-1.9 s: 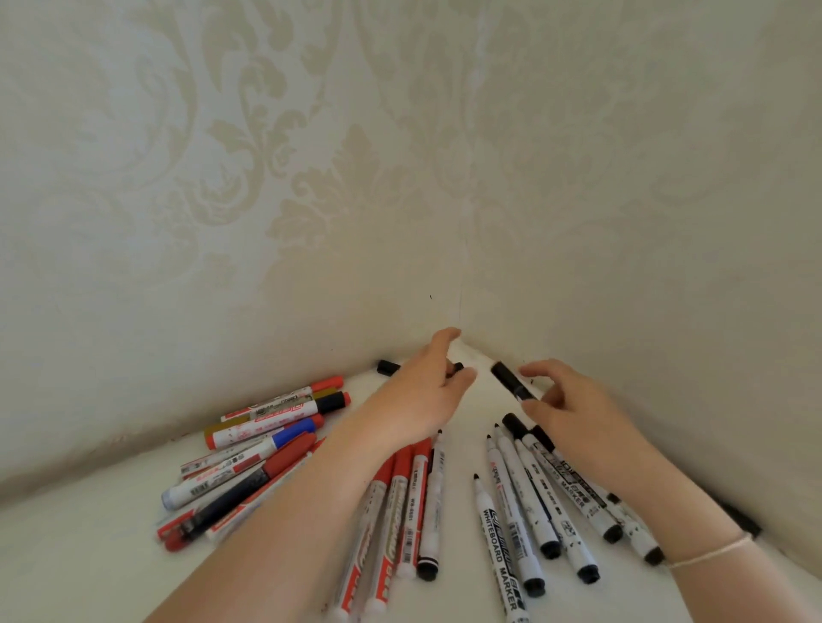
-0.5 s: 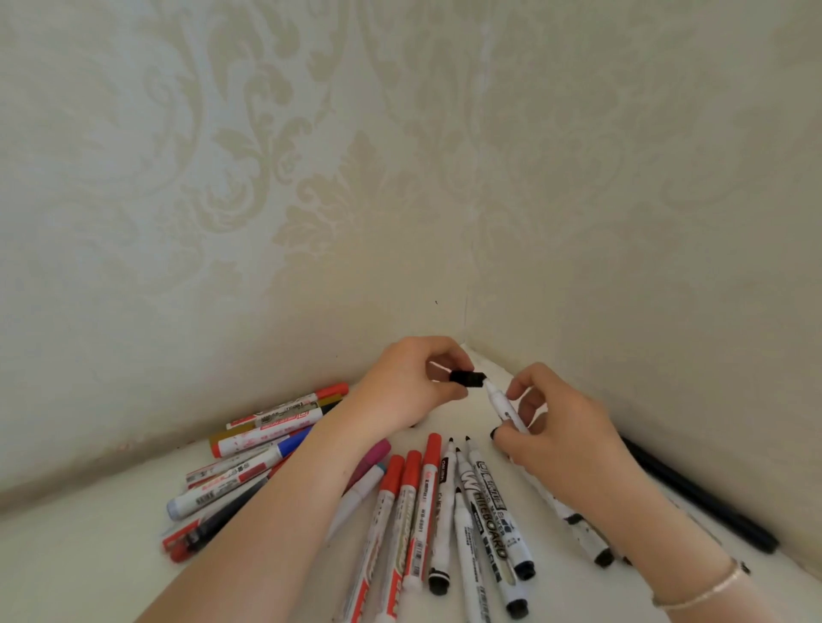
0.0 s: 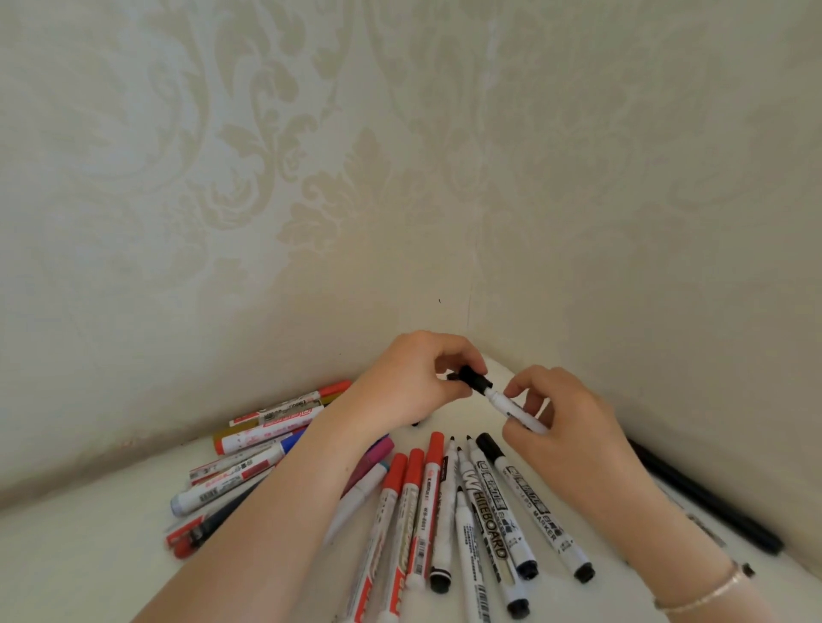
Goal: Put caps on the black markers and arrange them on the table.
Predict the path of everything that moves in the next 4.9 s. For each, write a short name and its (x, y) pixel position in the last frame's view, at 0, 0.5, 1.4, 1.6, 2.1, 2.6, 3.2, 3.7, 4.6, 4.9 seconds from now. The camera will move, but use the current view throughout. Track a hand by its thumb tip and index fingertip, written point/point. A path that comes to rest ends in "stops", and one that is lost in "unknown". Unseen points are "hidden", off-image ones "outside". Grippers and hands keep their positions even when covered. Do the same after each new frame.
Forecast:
white marker with boxed black label: (502, 509) (502, 509) (502, 509) (502, 509) (502, 509) (502, 509) (502, 509) (499, 499) (513, 405) (517, 403)
white marker with worn black print: (529, 421) (531, 412) (546, 445) (541, 450) (569, 450) (549, 455) hidden hidden hidden hidden
black marker cap: (473, 379) (475, 367) (502, 364) (506, 364) (529, 378) (507, 408) hidden hidden hidden hidden
black marker cap: hidden hidden hidden hidden hidden hidden (408, 389) (429, 356) (462, 345) (468, 361)
left hand: (469, 387)/(487, 372) (477, 374)/(494, 363) (514, 370)/(505, 362) (516, 372)/(511, 362) (402, 370)/(426, 365) (426, 391)/(436, 390) (410, 393)/(417, 376) (431, 368)/(440, 349) (464, 330)/(470, 326) (480, 351)/(472, 345)
right hand: (505, 418)/(502, 402) (504, 400)/(493, 383) (513, 386)/(511, 393) (512, 387)/(509, 375) (523, 379)/(508, 374) (511, 399)/(489, 390) (505, 421)/(489, 381) (475, 454)/(480, 445) (494, 400)/(469, 368) (493, 399)/(478, 367)

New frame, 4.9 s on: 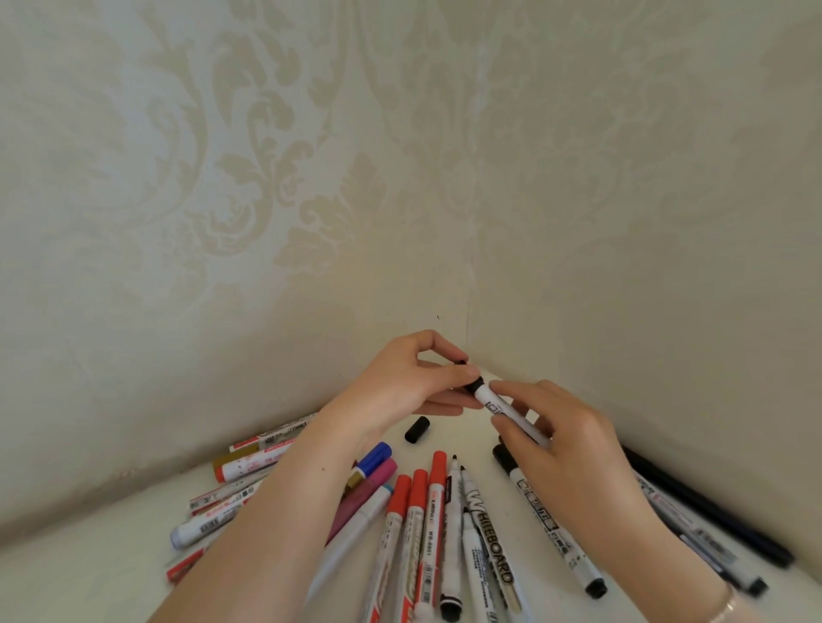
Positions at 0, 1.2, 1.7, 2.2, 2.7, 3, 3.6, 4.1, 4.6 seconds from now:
marker with large WHITEBOARD lettering: (495, 552) (495, 552) (495, 552) (502, 508) (501, 431) (500, 435) (511, 423) (529, 466) (510, 541)
white marker with boxed black label: (520, 421) (554, 485) hidden hidden hidden hidden hidden hidden hidden
black marker cap: (470, 379) (517, 432) hidden hidden hidden hidden hidden hidden hidden
black marker cap: (400, 391) (400, 391) (400, 391) (413, 385) (443, 377) (442, 380) (465, 366) (478, 370) (408, 346)
black marker cap: (417, 429) (417, 429) (429, 433) (379, 419) stops
left hand: (482, 369)/(473, 363) (404, 400)/(411, 383) (435, 431)/(437, 416) (412, 385)/(413, 386) (450, 389)/(459, 365) (456, 391)/(470, 368) (472, 366)/(477, 351) (495, 384)/(491, 353) (427, 349)/(424, 334)
right hand: (496, 417)/(480, 386) (495, 474)/(493, 460) (470, 498)/(475, 482) (476, 469)/(487, 453) (486, 428)/(478, 407) (487, 435)/(478, 413) (491, 421)/(477, 383) (498, 403)/(490, 398) (474, 472)/(483, 476)

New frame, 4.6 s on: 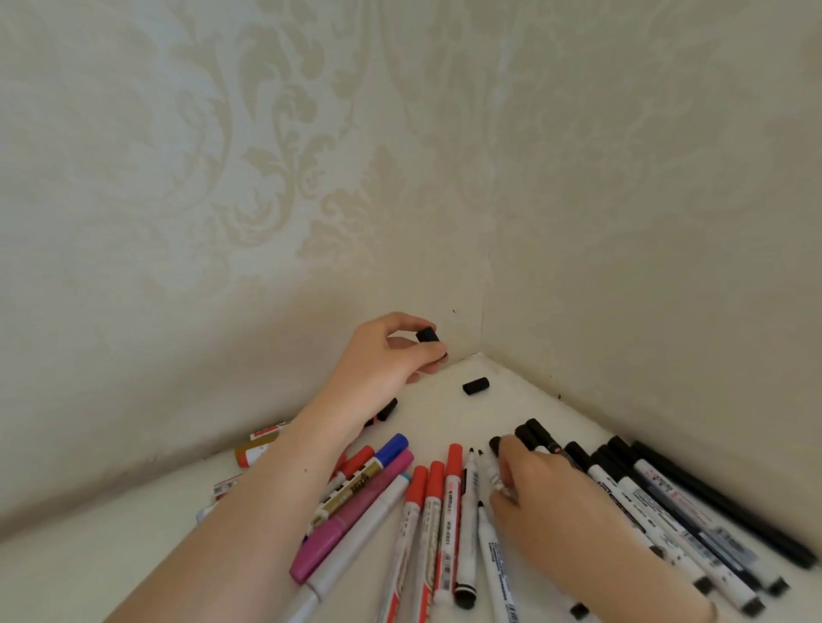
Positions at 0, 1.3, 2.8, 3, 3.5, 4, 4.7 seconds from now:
white marker with small black lettering: (496, 572) (524, 444) hidden (564, 485) stops
marker with large WHITEBOARD lettering: (527, 533) (538, 525) (538, 525) (538, 525) (538, 525) (538, 525) (505, 395)
black marker cap: (429, 339) (476, 384) hidden hidden hidden hidden hidden
black marker cap: (387, 410) hidden hidden (396, 406) (416, 386) (408, 347) (407, 332)
black marker cap: (475, 385) (475, 385) (475, 385) (475, 385) (475, 368) (491, 359) (520, 343)
left hand: (445, 342)/(443, 327) (480, 376)/(470, 372) (396, 405)/(406, 381) (392, 408)/(402, 386) (418, 392)/(421, 382) (417, 359)/(425, 354) (428, 341)/(444, 329)
right hand: (491, 465)/(500, 469) (488, 422)/(504, 431) (532, 412)/(523, 394) (503, 389)/(471, 368) (479, 378)/(472, 366) (516, 415)/(506, 424) (480, 347)/(489, 369)

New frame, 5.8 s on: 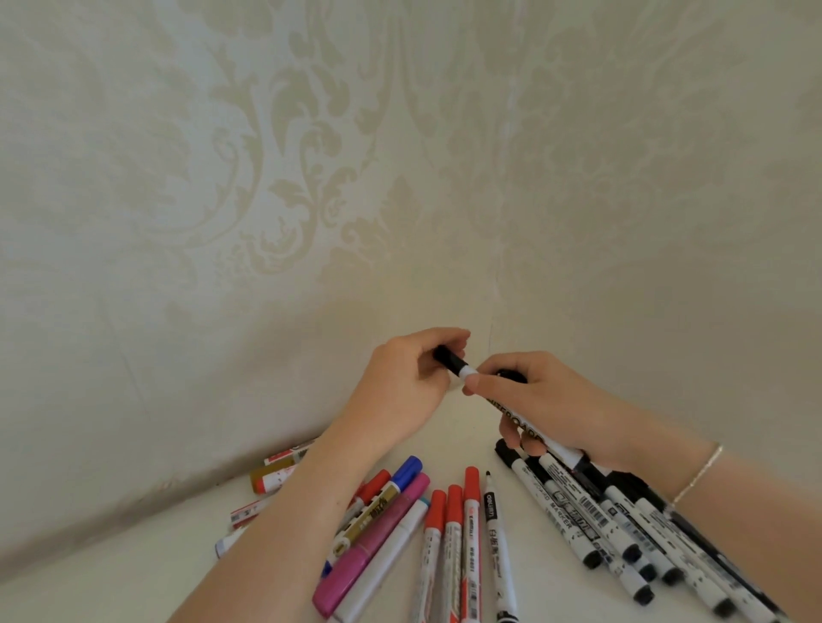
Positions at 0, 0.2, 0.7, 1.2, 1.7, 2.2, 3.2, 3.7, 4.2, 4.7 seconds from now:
white marker with striped black end: (498, 551) (498, 551) (498, 551) (498, 551) (504, 561) (503, 473) (442, 362) (433, 349) (447, 359) (442, 356)
marker with large WHITEBOARD lettering: (524, 424) (514, 413) (512, 409) (521, 440) (552, 542) stops
black marker cap: (448, 358) (452, 362) (444, 362) (468, 394) (486, 432) (504, 471) stops
black marker cap: (511, 376) (502, 376) (488, 381) (499, 400) (505, 453) (505, 412) (504, 316) (511, 324) (505, 313) (478, 324)
left hand: (436, 368)/(470, 335) (450, 346)/(461, 337) (462, 358)/(468, 350) (471, 393)/(459, 376) (499, 517)/(479, 522) (514, 426)/(492, 454) (475, 339)/(479, 371) (461, 323)/(471, 355) (481, 337)/(486, 369) (471, 335)/(477, 361)
right hand: (459, 372)/(461, 395) (459, 364)/(462, 391) (462, 366)/(477, 400) (470, 403)/(500, 427) (497, 470)/(513, 456) (502, 380)/(499, 373) (507, 299)/(504, 300) (503, 308)/(490, 298) (506, 311)/(493, 301) (481, 318)/(460, 311)

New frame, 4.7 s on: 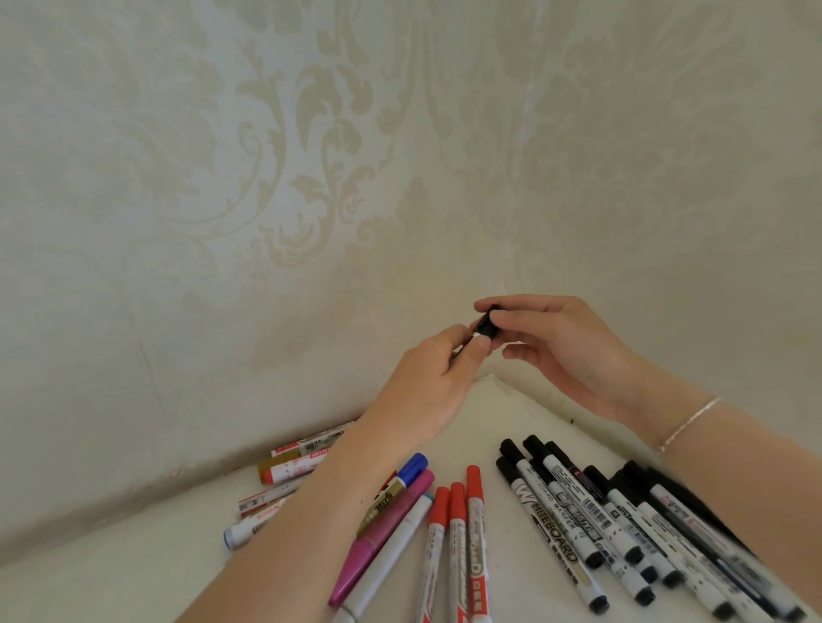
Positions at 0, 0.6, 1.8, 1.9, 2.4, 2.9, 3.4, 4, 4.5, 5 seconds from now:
white marker with striped black end: (456, 353) (474, 368) (510, 436) (502, 435) (440, 414) (443, 420) (453, 431) (465, 452) (467, 448) (463, 436)
white marker with small black lettering: (588, 506) (588, 506) (588, 506) (593, 504) (579, 478) (586, 510) (567, 504) (560, 492) (547, 408) (585, 438)
black marker cap: (534, 447) (534, 447) (534, 447) (536, 447) (533, 412) (531, 419) (528, 427) (521, 425) hidden hidden
black marker cap: (489, 324) (509, 340) (539, 355) (527, 357) hidden hidden hidden hidden (485, 376) (478, 356)
left hand: (483, 334)/(487, 361) (508, 349)/(513, 366) (552, 353)/(554, 373) (536, 358)/(541, 375) (470, 347)/(484, 352) (472, 355)/(485, 360) (485, 380)/(499, 388) (529, 405)/(516, 425) (521, 375)/(516, 398) (520, 358)/(519, 369)
right hand: (493, 318)/(472, 310) (508, 323)/(509, 312) (579, 459)/(568, 430) (561, 464)/(559, 449) (536, 432)/(527, 410) (545, 483)/(528, 464) (524, 446)/(526, 430) (521, 428)/(526, 403) (510, 390)/(509, 396) (509, 376)/(523, 389)

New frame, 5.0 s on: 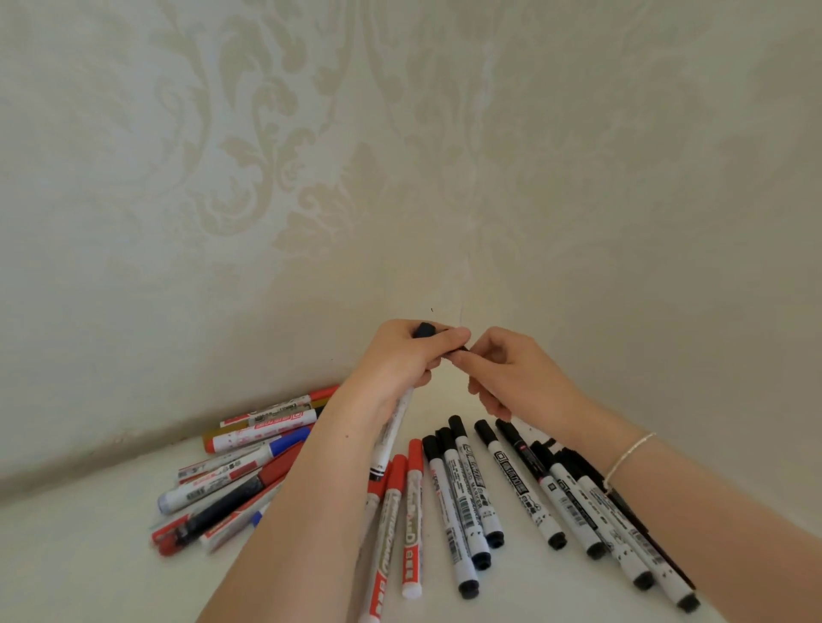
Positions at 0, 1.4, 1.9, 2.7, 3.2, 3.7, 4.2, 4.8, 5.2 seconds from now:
white marker with striped black end: (399, 410) (416, 421) (458, 415) hidden hidden (446, 394) (438, 403) (499, 399) (438, 416)
white marker with small black lettering: (514, 411) (482, 400) (475, 398) (451, 368) (449, 368) (451, 374) (439, 388) (515, 402) (565, 412)
black marker cap: hidden (423, 344) (370, 323) (423, 310) (429, 320) (410, 297) (442, 305) (433, 398) hidden
black marker cap: (424, 330) hidden (369, 342) hidden hidden (430, 356) (423, 379) (494, 344) (538, 345)
left hand: (465, 332)/(465, 344) (421, 331)/(426, 346) (368, 310)/(384, 320) (409, 296)/(427, 303) (421, 306)/(431, 315) (400, 281)/(418, 288) (430, 286)/(450, 302) (476, 363)/(474, 395) (445, 376)/(437, 397)
right hand: (452, 351)/(467, 364) (465, 382)/(464, 378) (436, 414)/(457, 393) (460, 387)/(464, 365) (455, 387)/(456, 360) (465, 394)/(461, 376) (459, 396)/(446, 383) (460, 403)/(476, 395) (533, 320)/(531, 375)

